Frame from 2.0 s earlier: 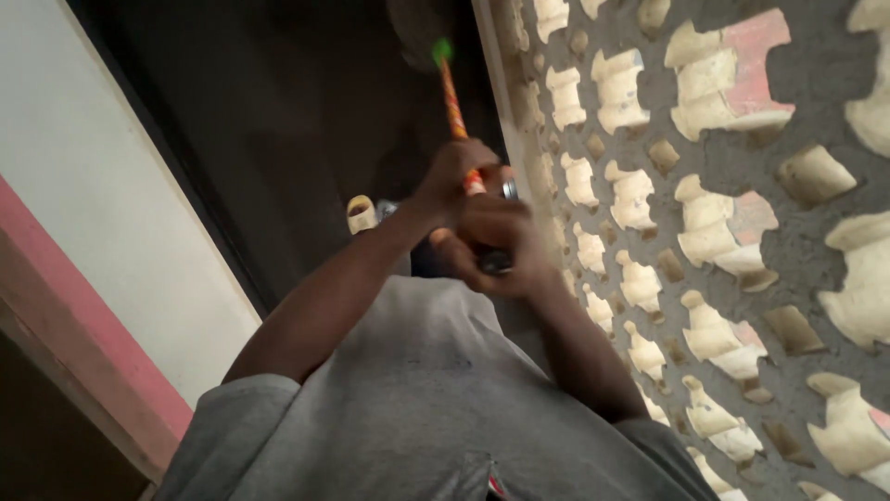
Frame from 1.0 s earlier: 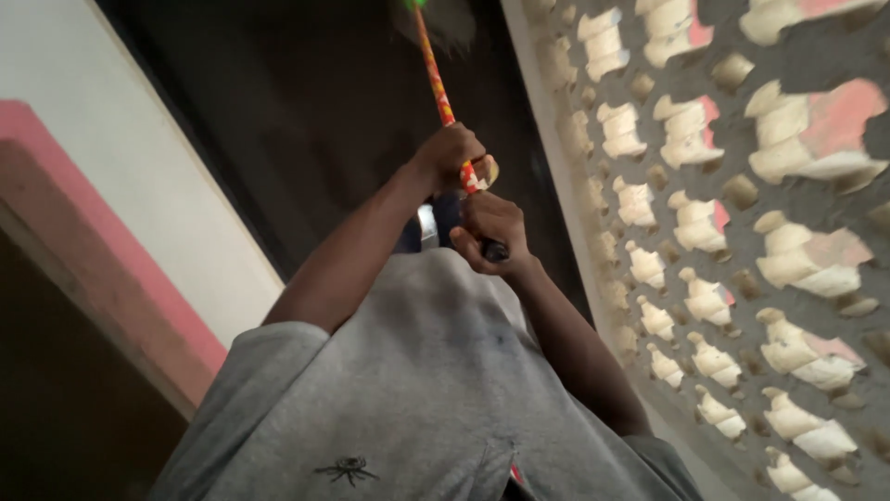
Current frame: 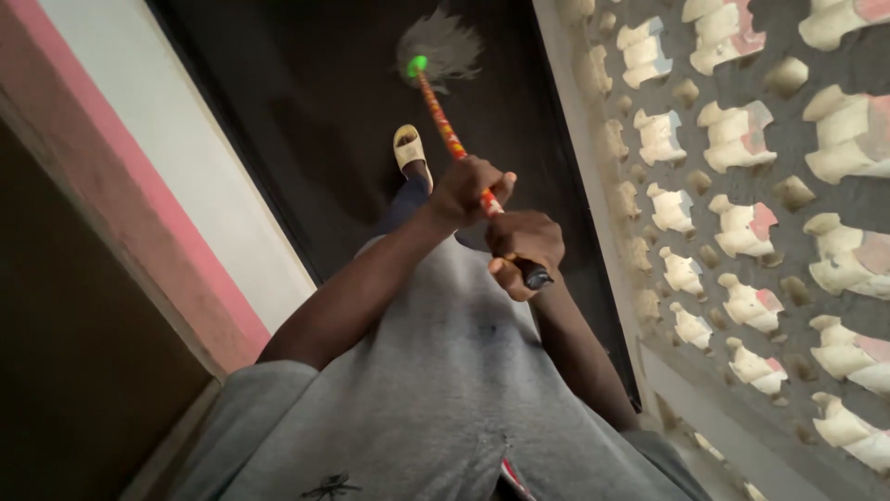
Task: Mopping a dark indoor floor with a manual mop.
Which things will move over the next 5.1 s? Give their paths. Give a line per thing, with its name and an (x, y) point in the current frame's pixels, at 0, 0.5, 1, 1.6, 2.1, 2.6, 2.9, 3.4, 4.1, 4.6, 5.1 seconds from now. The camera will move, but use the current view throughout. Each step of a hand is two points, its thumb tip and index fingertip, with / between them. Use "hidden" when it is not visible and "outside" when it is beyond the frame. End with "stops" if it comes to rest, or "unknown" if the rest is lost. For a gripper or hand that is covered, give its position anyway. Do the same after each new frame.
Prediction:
string mop with red and yellow handle: (448, 132) (351, 203) (394, 207) (480, 217) (329, 288) (421, 270) (543, 244) (566, 268) (451, 331) (614, 328) (574, 371)
left hand: (515, 182)/(486, 194) (441, 194)/(418, 215) (461, 209)/(434, 216) (523, 254)/(489, 251) (407, 281)/(384, 290) (457, 278)/(438, 283) (547, 267)/(526, 265) (587, 280)/(559, 288) (488, 302)/(470, 319) (624, 326)/(601, 325) (604, 346)/(581, 348)
right hand: (490, 256)/(510, 263) (442, 263)/(460, 260) (465, 314)/(499, 322) (490, 361)/(503, 359) (420, 347)/(436, 346) (425, 418)/(460, 424) (481, 352)/(508, 362) (637, 398)/(650, 399) (550, 400)/(567, 401) (632, 463)/(646, 459) outside

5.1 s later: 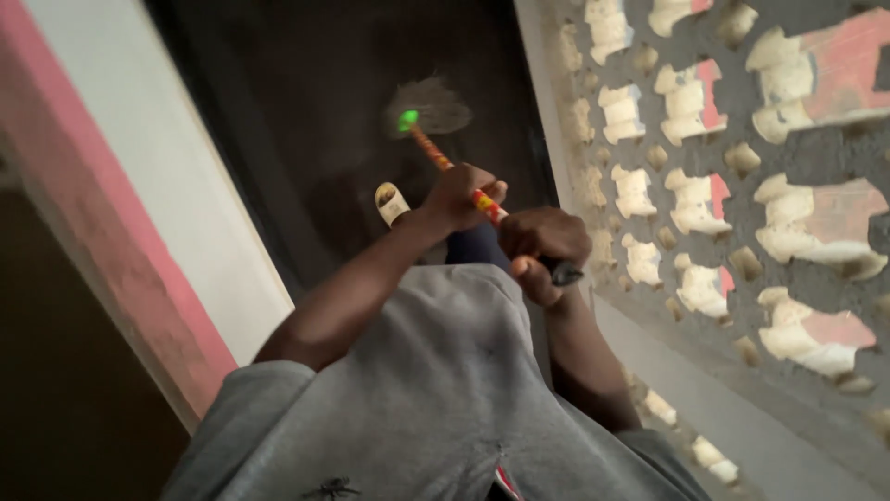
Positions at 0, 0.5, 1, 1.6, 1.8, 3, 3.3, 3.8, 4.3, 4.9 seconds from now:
string mop with red and yellow handle: (441, 160) (341, 271) (455, 273) (528, 314) (453, 336) (515, 372) (566, 362) (433, 403) (431, 411) (621, 352)
left hand: (506, 186)/(482, 197) (397, 262)/(387, 270) (498, 256)/(481, 272) (567, 297)/(547, 302) (497, 322)/(483, 323) (553, 351)/(533, 364) (597, 365)/(573, 364) (500, 379)/(490, 384) (488, 372)/(474, 385) (657, 361)/(642, 357)
right hand: (517, 263)/(522, 269) (437, 349)/(443, 342) (553, 384)/(573, 374) (609, 454)/(614, 442) (509, 471)/(525, 460) outside (577, 484)/(595, 489) outside/(561, 486) (536, 500)/(547, 499) (688, 464)/(682, 455)

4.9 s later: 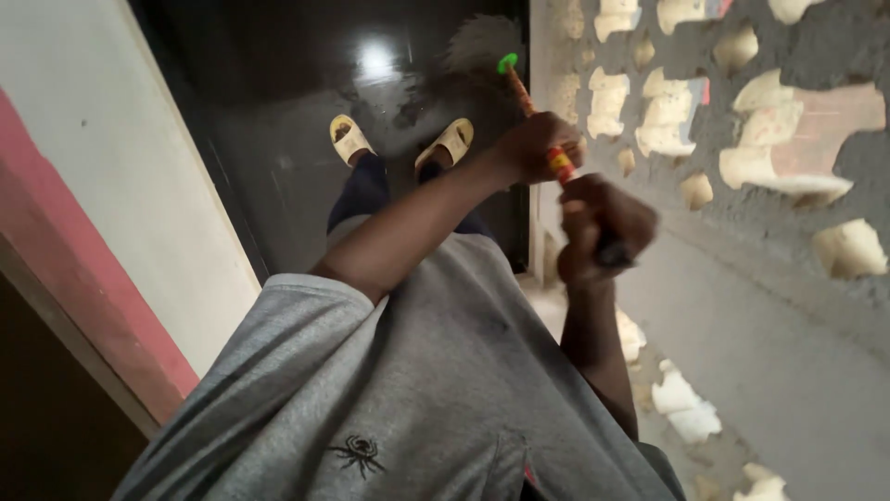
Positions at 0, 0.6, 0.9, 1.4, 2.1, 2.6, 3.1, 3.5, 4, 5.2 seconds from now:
string mop with red and yellow handle: (526, 104) (379, 126) (277, 138) (289, 44) outside outside outside outside outside outside
left hand: (578, 165)/(561, 161) (461, 168)/(447, 155) (355, 157)/(345, 142) (387, 43)/(370, 62) outside outside outside outside outside outside
right hand: (566, 206)/(565, 210) (503, 218)/(515, 225) (391, 196)/(392, 193) (421, 51)/(423, 70) outside outside outside outside unknown

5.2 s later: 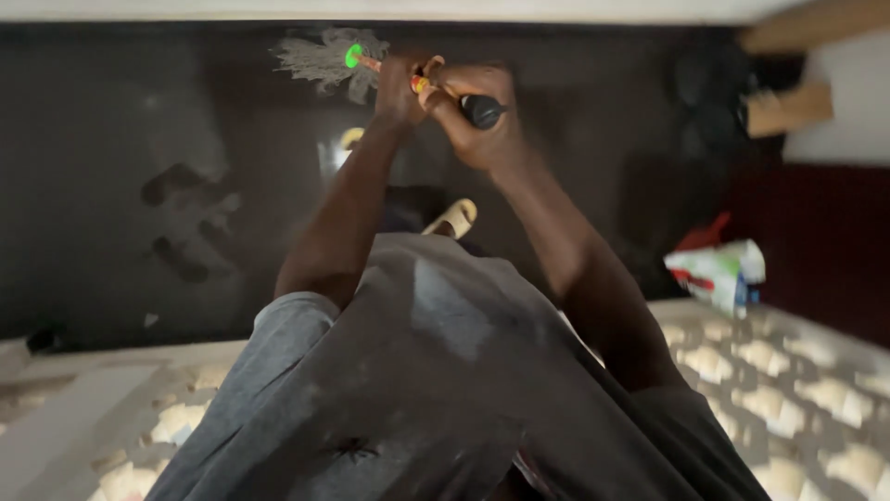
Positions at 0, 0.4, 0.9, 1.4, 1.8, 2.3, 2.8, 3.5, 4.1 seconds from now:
string mop with red and yellow handle: (375, 65) (533, 87) (423, 72) (194, 72) (258, 91) (482, 76) (542, 83) (352, 57) (271, 11)
left hand: (443, 79)/(434, 69) (540, 116)/(533, 122) (468, 124)/(464, 113) (277, 97)/(272, 100) (291, 126)/(282, 143) (474, 98)/(451, 115) (530, 121)/(503, 130) (360, 87)/(362, 81) outside/(239, 9)
right hand: (429, 97)/(436, 103) (523, 158)/(543, 176) (434, 121)/(449, 130) (205, 146)/(238, 145) (206, 200)/(238, 203) (410, 154)/(435, 166) (480, 162)/(489, 167) (233, 69)/(274, 75) outside

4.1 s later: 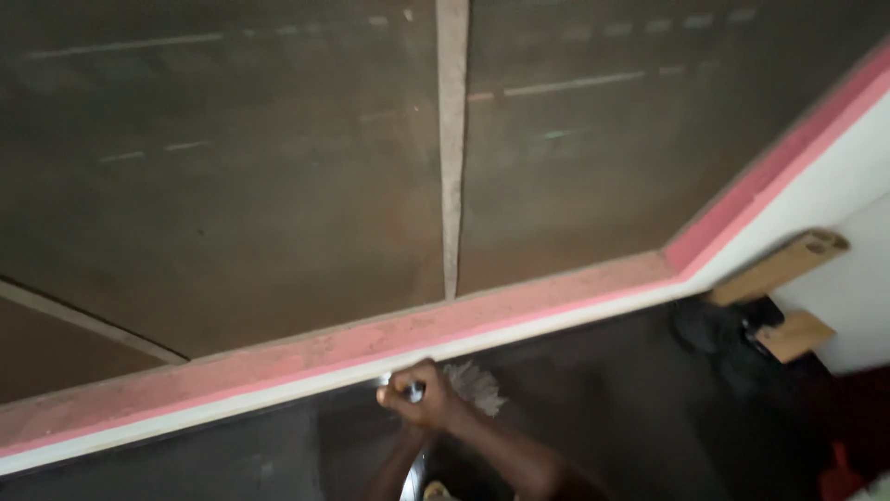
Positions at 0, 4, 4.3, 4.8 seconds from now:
string mop with red and yellow handle: (452, 387) (541, 443) (474, 447) (370, 453)
left hand: (403, 383)/(418, 388) outside (457, 495)/(454, 497) (401, 479)/(400, 479)
right hand: (380, 397)/(399, 399) (503, 461)/(521, 463) (454, 482)/(468, 471) outside

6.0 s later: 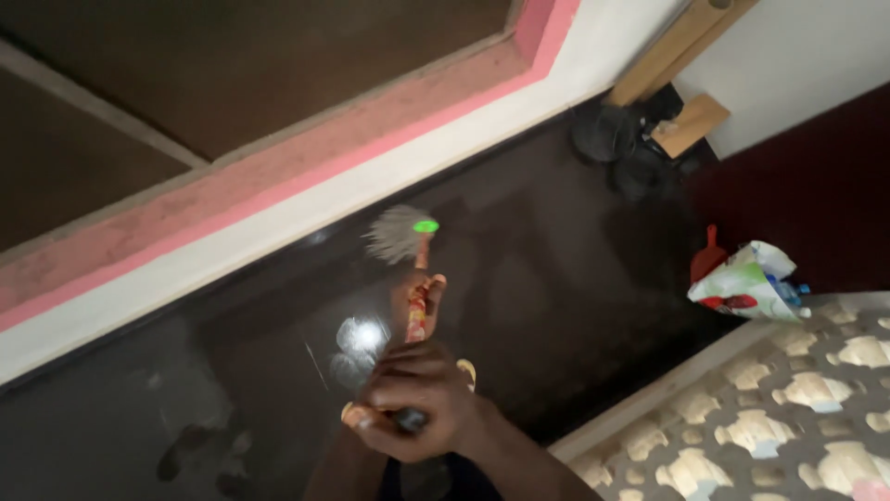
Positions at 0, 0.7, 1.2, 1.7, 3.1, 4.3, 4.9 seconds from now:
string mop with red and yellow handle: (421, 262) (387, 223) (345, 249) (373, 197) (264, 286) (604, 185) (520, 177)
left hand: (438, 281)/(427, 296) (376, 281)/(397, 262) (323, 290)/(336, 290) (395, 245)/(378, 252) (329, 290)/(328, 277) (588, 231)/(571, 230) (540, 215)/(525, 229)
right hand: (349, 415)/(379, 423) (306, 299)/(343, 317) unknown

